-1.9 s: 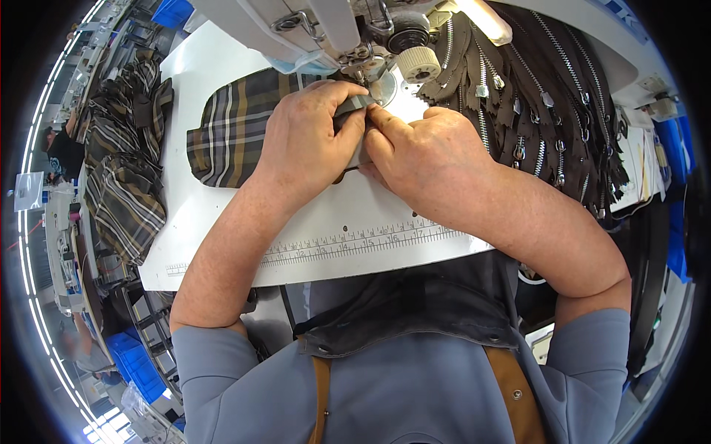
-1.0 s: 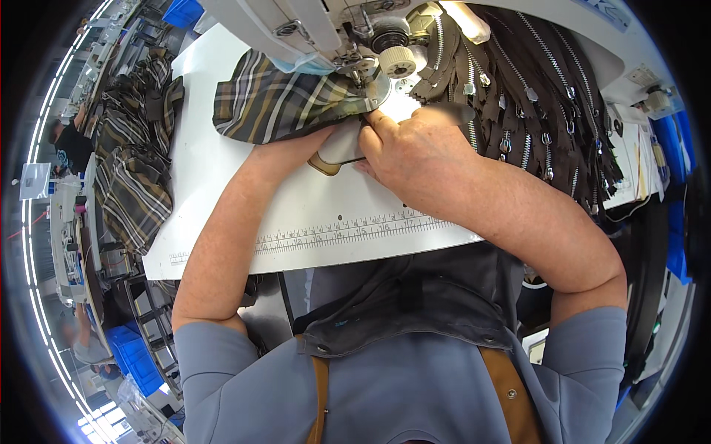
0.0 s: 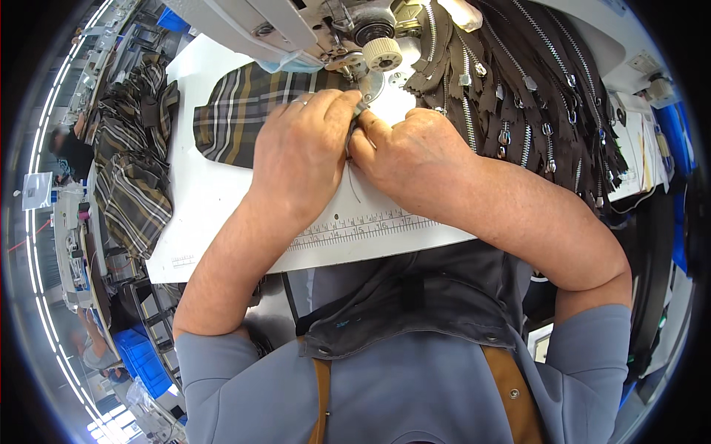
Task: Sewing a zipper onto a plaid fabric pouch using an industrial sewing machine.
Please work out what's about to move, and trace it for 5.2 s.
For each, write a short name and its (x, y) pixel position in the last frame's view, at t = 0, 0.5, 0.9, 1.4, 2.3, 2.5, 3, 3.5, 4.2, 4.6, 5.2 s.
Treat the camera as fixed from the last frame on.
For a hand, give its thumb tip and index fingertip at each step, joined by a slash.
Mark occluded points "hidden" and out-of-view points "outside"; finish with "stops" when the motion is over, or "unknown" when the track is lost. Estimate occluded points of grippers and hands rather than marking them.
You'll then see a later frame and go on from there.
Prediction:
plaid-lined brown pouch with zipper: (258, 109) (250, 111) (247, 117) (252, 123) (243, 119) (246, 115) (258, 119) (258, 118) (258, 113) stops
left hand: (338, 128)/(352, 100) (334, 118)/(342, 97) (339, 118)/(353, 105) (342, 120)/(355, 101) (335, 108)/(342, 92) (336, 115)/(348, 98) (338, 127)/(353, 102) (344, 125)/(360, 96) (342, 119)/(357, 93) (342, 122)/(355, 94) (348, 117)/(351, 92)
right hand: (377, 160)/(376, 143) (380, 161)/(376, 140) (382, 166)/(382, 153) (375, 181)/(385, 153) (366, 181)/(382, 143) (365, 182)/(380, 146) (371, 173)/(387, 152) (395, 132)/(411, 112) (401, 64)/(412, 55) (409, 24)/(412, 44) (414, 10)/(410, 34)

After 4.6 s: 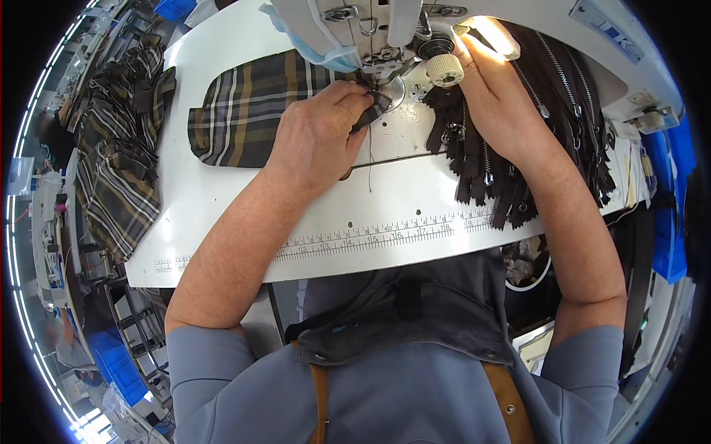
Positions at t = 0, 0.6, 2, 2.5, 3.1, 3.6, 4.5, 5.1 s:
plaid-lined brown pouch with zipper: (267, 109) (267, 105) (265, 108) (270, 108) (216, 160) (262, 344) (311, 281) (317, 282)
left hand: (353, 128)/(371, 100) (360, 123)/(367, 98) (359, 121)/(367, 99) (353, 130)/(369, 104) (204, 156)/(209, 148) (205, 298)/(217, 232) (289, 230)/(282, 198) (298, 233)/(309, 227)
right hand: (448, 41)/(438, 59) (451, 28)/(434, 49) (440, 34)/(432, 55) (431, 48)/(427, 66) (393, 116)/(406, 101) (300, 243)/(241, 251) (336, 227)/(335, 202) (333, 231)/(345, 210)

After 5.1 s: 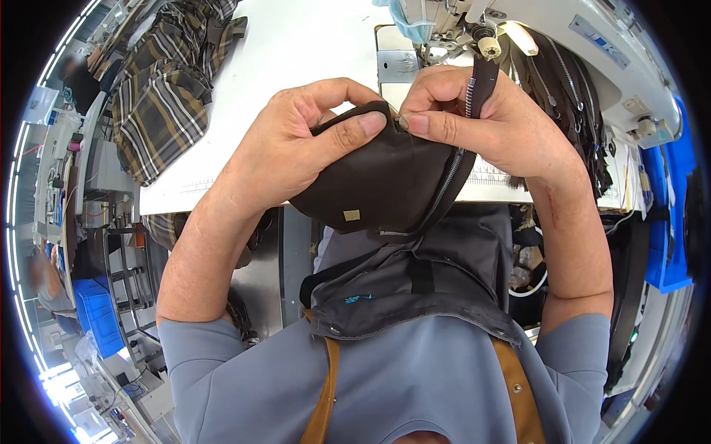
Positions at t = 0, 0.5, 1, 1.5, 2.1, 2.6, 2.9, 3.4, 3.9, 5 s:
plaid-lined brown pouch with zipper: (380, 175) (382, 174) (375, 178) (326, 146) (380, 180) (399, 191) (394, 180) (397, 186) (388, 192) (387, 205)
left hand: (381, 122)/(383, 129) (381, 123)/(376, 130) (374, 121)/(370, 126) (256, 86)/(267, 85) (337, 186)/(318, 134) (383, 150)/(392, 133) (376, 132)/(374, 132) (385, 159)/(385, 148) (381, 174)/(383, 163) (379, 177)/(371, 172)
right hand: (409, 125)/(412, 124) (408, 126)/(411, 124) (404, 144)/(406, 132) (391, 176)/(390, 111) (420, 150)/(388, 94) (420, 155)/(418, 141) (414, 134)/(417, 124) (407, 142)/(408, 128) (403, 143)/(405, 134) (396, 155)/(400, 151)

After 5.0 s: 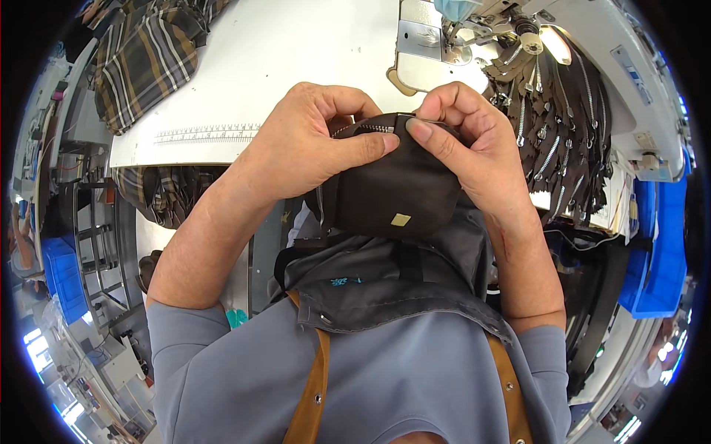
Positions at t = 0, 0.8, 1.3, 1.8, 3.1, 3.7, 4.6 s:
plaid-lined brown pouch with zipper: (391, 181) (190, 209) (177, 271) (169, 276) hidden hidden hidden
brown metal-toothed zipper: hidden hidden hidden hidden (516, 119) (550, 151) (436, 117)
left hand: (386, 148)/(377, 142) (156, 234)/(152, 209) (165, 263)/(139, 277) (166, 248)/(147, 256) (523, 98)/(528, 85) (560, 130)/(572, 124) (431, 102)/(429, 82)
right hand: (412, 127)/(416, 124) (442, 134)/(431, 98) (443, 126)/(435, 110) (424, 140)/(419, 131) (527, 164)/(539, 153) (533, 165)/(542, 162) (460, 153)/(445, 133)

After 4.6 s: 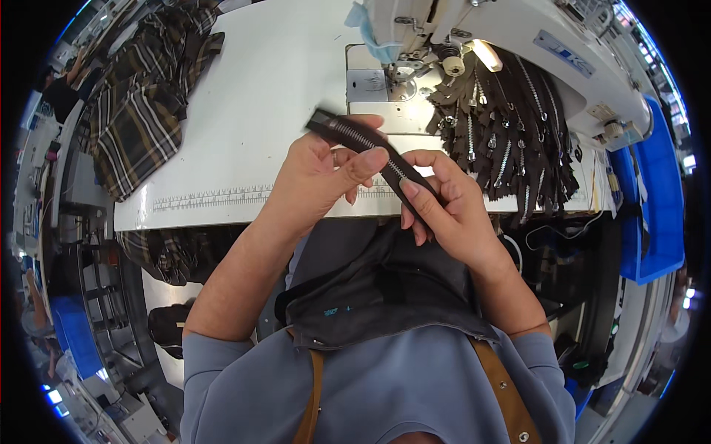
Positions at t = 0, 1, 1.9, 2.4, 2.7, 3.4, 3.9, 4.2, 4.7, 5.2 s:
plaid fabric pouch: (136, 135) (136, 135) (136, 135) (147, 140) (163, 174) (335, 196) (344, 200) (343, 205) stops
brown metal-toothed zipper: (383, 158) (392, 171) (429, 155) (429, 156) (426, 159) (425, 205) (422, 210) (427, 179) (430, 191) (427, 188)
left hand: (374, 147)/(375, 127) (385, 144)/(373, 113) (129, 130)/(118, 124) (153, 118)/(147, 90) (176, 137)/(174, 114) (356, 122)/(349, 111) (375, 161)/(371, 144) (373, 164)/(368, 151) (381, 180)/(383, 162) (370, 179)/(369, 155)
right hand: (409, 184)/(396, 169) (381, 209)/(375, 160) (428, 144)/(421, 133) (429, 148)/(424, 135) (423, 146)/(422, 124) (395, 158)/(421, 179) (389, 174)/(413, 186) (392, 175)/(401, 177) (392, 195)/(405, 192) (401, 184)/(411, 183)

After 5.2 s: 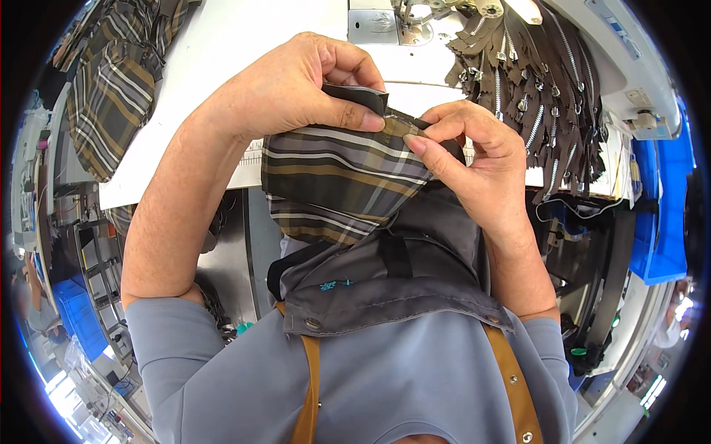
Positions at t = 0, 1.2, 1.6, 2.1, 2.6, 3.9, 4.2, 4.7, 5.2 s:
plaid fabric pouch: (342, 172) (337, 164) (334, 158) (294, 96) (291, 75) (299, 24) stops
brown metal-toothed zipper: (447, 150) (449, 145) (440, 172) (387, 144) (387, 132) (400, 120) stops
left hand: (375, 135)/(374, 105) (370, 116)/(372, 98) (368, 115)/(367, 97) (361, 49)/(361, 35) (368, 38)/(377, 25) (386, 34)/(390, 23) (378, 60)/(398, 34) (377, 65)/(405, 33) (377, 67)/(405, 36)
right hand: (414, 143)/(426, 142) (411, 133)/(429, 138) (407, 130)/(421, 114) (404, 95)/(388, 86) (401, 89)/(395, 82) (422, 61)/(422, 55) (424, 66)/(425, 60) unknown

